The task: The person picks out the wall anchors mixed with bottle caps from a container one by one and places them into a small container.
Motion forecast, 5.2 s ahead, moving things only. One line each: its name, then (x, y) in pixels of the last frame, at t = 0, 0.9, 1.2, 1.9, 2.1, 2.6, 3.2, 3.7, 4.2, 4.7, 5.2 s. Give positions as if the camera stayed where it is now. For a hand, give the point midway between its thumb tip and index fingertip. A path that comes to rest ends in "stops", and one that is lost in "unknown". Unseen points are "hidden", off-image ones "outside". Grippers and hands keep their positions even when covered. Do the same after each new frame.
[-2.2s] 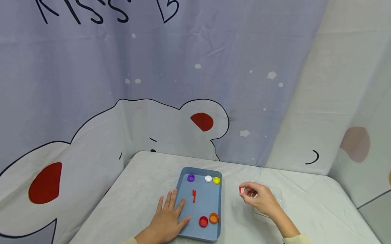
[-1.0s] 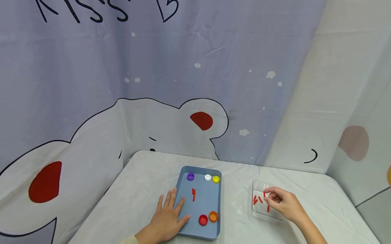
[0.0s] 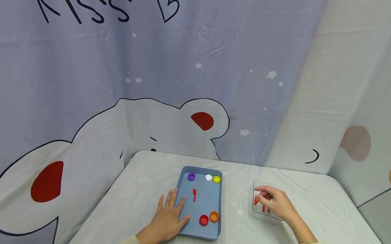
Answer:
right hand: (252, 192) (227, 187) (221, 186) (208, 186) (205, 186) (198, 189) (195, 192) stops

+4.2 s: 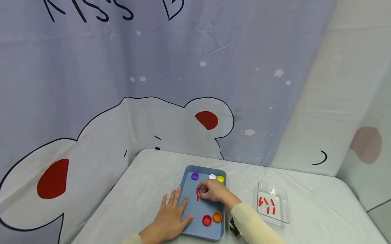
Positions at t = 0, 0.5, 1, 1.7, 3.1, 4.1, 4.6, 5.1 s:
red wall anchor: (199, 192) (199, 191) (199, 191) (200, 191) (206, 183) (245, 190) (259, 191) (267, 195)
right hand: (197, 192) (196, 192) (197, 192) (198, 191) (203, 184) (240, 190) (255, 191) (263, 195)

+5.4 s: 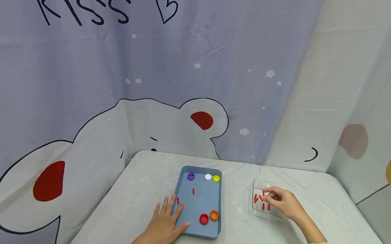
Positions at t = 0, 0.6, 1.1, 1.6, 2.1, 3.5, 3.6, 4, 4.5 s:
red wall anchor: (264, 193) (260, 208) stops
right hand: (259, 193) (257, 191) (240, 185) (226, 183) (212, 184) (191, 191) stops

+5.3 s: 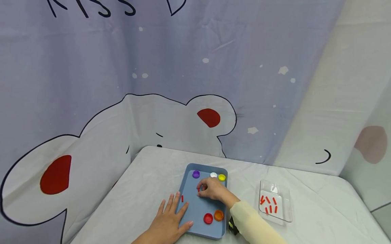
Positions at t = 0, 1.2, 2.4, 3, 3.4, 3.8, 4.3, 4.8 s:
red wall anchor: (199, 190) (208, 189) (237, 191) (256, 192) (267, 192) (277, 194) (285, 196) (282, 206)
right hand: (196, 191) (205, 189) (233, 191) (252, 192) (263, 192) (273, 194) (279, 194) (274, 190)

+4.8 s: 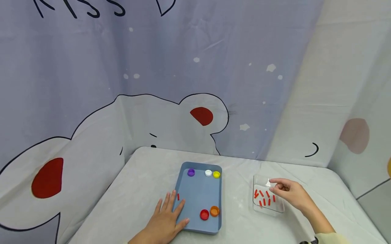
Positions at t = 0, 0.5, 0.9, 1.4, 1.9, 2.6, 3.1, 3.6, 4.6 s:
right hand: (266, 184) (242, 180) (224, 182) (208, 185) (194, 189) (183, 191) (181, 194) (179, 196) (177, 195)

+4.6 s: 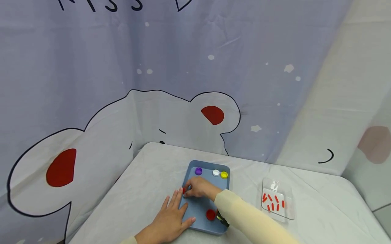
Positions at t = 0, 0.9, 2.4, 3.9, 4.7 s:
red wall anchor: (185, 191) (186, 189) (219, 182) (264, 183) hidden
right hand: (184, 193) (186, 190) (216, 182) (260, 184) unknown

